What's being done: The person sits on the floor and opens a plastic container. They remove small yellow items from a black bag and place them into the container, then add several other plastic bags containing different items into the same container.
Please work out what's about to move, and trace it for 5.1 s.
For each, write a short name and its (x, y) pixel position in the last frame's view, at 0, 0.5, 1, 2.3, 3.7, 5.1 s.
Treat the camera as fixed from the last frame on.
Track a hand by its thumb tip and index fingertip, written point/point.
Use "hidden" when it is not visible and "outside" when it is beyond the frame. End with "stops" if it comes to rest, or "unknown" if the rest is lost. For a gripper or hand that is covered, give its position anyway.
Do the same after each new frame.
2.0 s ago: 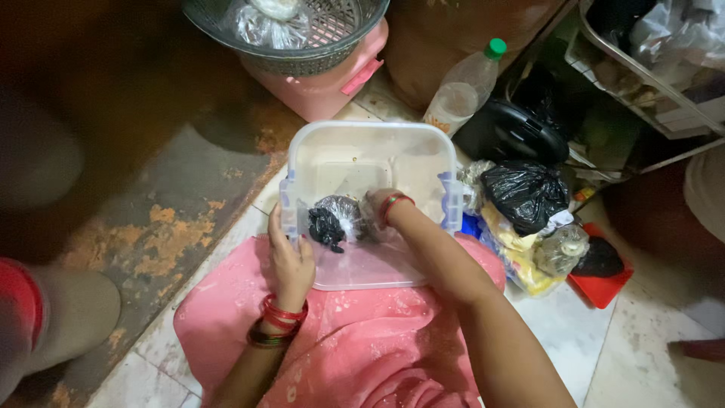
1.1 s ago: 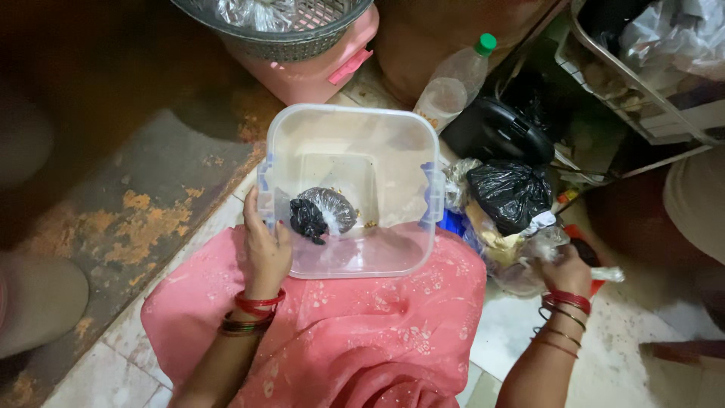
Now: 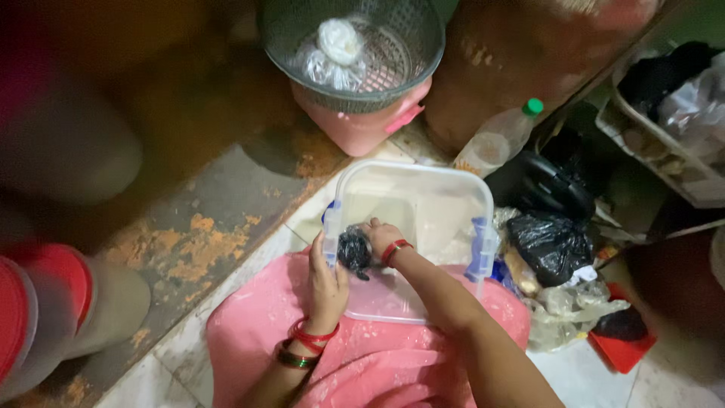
clear plastic container with blue handles: (408, 240) (410, 239) (412, 246) (412, 238) (393, 208) (454, 242)
knotted clear bag with dark contents: (359, 237) (393, 225) (406, 34) (394, 69) stops
small black plastic bag: (352, 255) (352, 255) (352, 255) (371, 240) (585, 258) hidden
left hand: (337, 265)/(318, 232) (339, 260)/(321, 223) (343, 263)/(324, 228) (339, 254)/(321, 217) (330, 220)/(312, 191) (384, 300)/(391, 272)
right hand: (371, 253)/(360, 227) (416, 208)/(417, 208) (435, 39)/(443, 36) (360, 234)/(373, 218) (579, 237)/(577, 223) (410, 239)/(404, 229)

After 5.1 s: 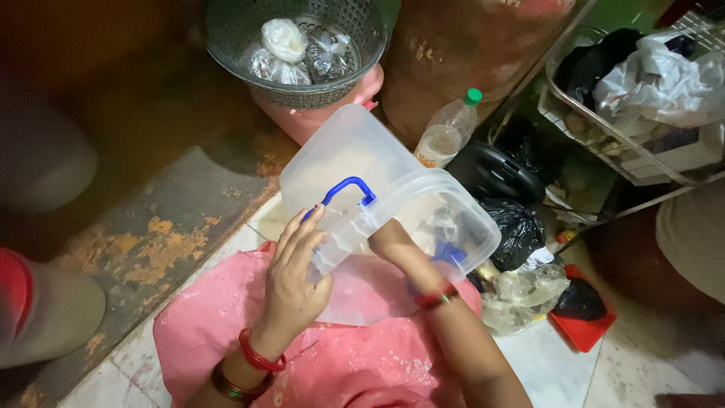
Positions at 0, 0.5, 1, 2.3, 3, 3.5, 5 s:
clear plastic container with blue handles: (383, 210) (381, 212) (383, 209) (372, 224) (366, 228) stops
handful of small yellow pieces: hidden hidden hidden (359, 264) (355, 285) hidden (338, 288)
left hand: (321, 268)/(323, 239) (318, 271)/(321, 241) (321, 281)/(329, 240) (306, 254)/(298, 218) (300, 249)/(288, 214) stops
right hand: (365, 224)/(359, 215) (357, 217)/(352, 212) (352, 219)/(349, 217) (363, 259)/(367, 258) (347, 285)/(349, 283) (337, 291)/(333, 287) (339, 283)/(333, 288)

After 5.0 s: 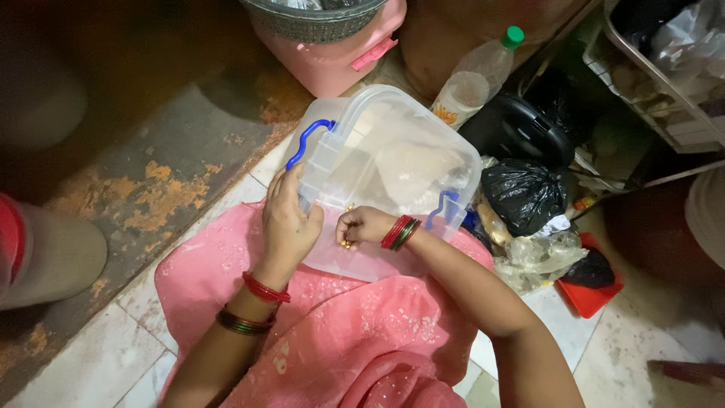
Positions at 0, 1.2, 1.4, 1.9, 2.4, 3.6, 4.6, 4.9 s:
clear plastic container with blue handles: (383, 181) (377, 178) (376, 176) (375, 177) (378, 176) (362, 153) stops
handful of small yellow pieces: (346, 243) (347, 196) (347, 196) hidden hidden (365, 164) (375, 159) (375, 162)
left hand: (314, 203)/(300, 164) (321, 211)/(310, 166) (322, 212)/(312, 166) (322, 211)/(312, 165) (321, 204)/(308, 162) (296, 159)/(281, 133) (362, 160)/(372, 146) (362, 159)/(367, 153)
right hand: (347, 237)/(341, 242) (353, 195)/(351, 197) (348, 194)/(346, 193) (330, 175)/(334, 156) (354, 226)/(352, 223) (402, 136)/(360, 142) (409, 138)/(370, 137) (406, 140)/(370, 140)

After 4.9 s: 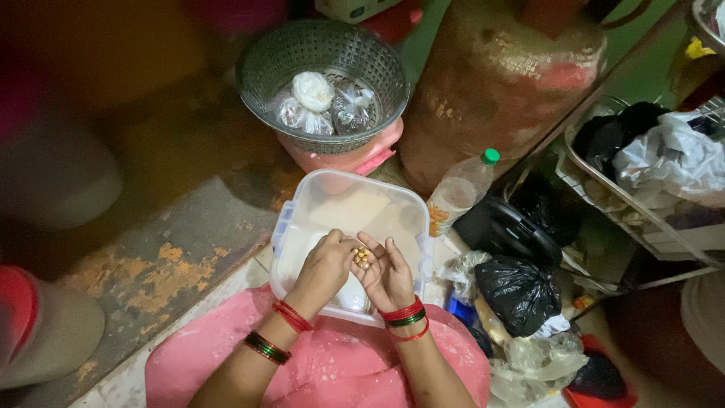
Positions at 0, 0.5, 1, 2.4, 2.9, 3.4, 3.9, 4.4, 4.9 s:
handful of small yellow pieces: (362, 256) (363, 248) (362, 259) (364, 259) (364, 257) (366, 259) (384, 256) (386, 256) (378, 250)
left hand: (349, 254)/(355, 249) (353, 250)/(356, 248) (357, 258)/(359, 257) (357, 261)/(362, 254) (355, 259)/(361, 252) (356, 259)/(362, 252) (352, 250)/(356, 250) (385, 261)/(389, 252) (373, 255)/(373, 246)
right hand: (390, 238)/(359, 236) (381, 250)/(371, 245) (367, 259)/(365, 259) (369, 260)/(366, 256) (369, 262)/(369, 257) (367, 263)/(367, 258) (414, 236)/(382, 232) (419, 238)/(384, 228) (390, 249)/(384, 242)

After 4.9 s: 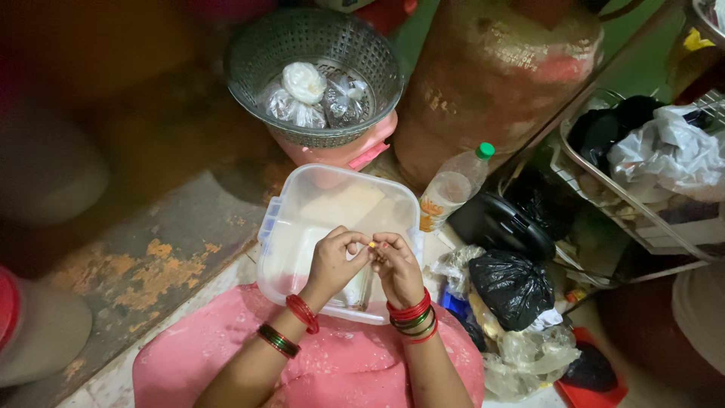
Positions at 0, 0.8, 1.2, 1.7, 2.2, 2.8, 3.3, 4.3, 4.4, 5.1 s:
right hand: (385, 244)/(379, 236) (372, 253)/(372, 248) (373, 253)/(374, 249) (373, 253)/(375, 248) (375, 251)/(376, 248) (375, 252)/(375, 247) (372, 253)/(373, 248) (375, 252)/(375, 250) stops

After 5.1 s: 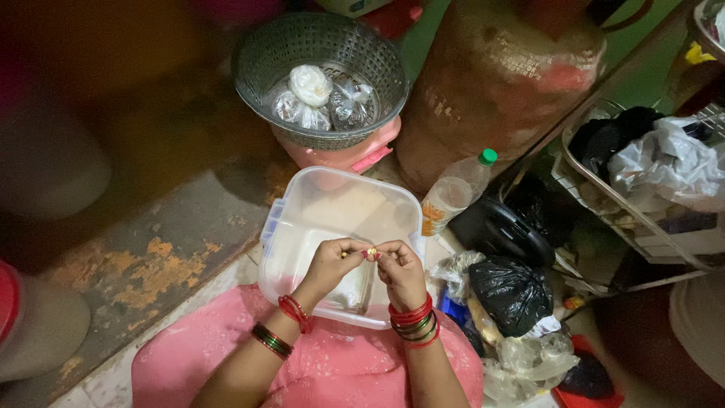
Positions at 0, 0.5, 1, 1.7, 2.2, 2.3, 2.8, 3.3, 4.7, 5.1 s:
handful of small yellow pieces: (372, 252) (372, 253) (389, 257) (391, 259) (393, 260) (392, 259) (381, 260) (378, 258) (370, 256) (370, 255)
left hand: (364, 254)/(372, 253) (364, 251)/(368, 255) (365, 254)/(367, 254) (357, 248)/(357, 254) (363, 266)/(359, 268) (366, 272)/(366, 276) (365, 261)/(359, 256) (369, 266)/(371, 255) (362, 259)/(363, 249) (362, 260)/(364, 249)
right hand: (380, 254)/(379, 251) (378, 255)/(379, 252) (375, 256)/(380, 254) (388, 249)/(386, 253) (409, 241)/(394, 247) (410, 241)/(394, 248) (411, 242)/(386, 241) (413, 241)/(371, 233) (377, 256)/(376, 251) (376, 258)/(379, 251)

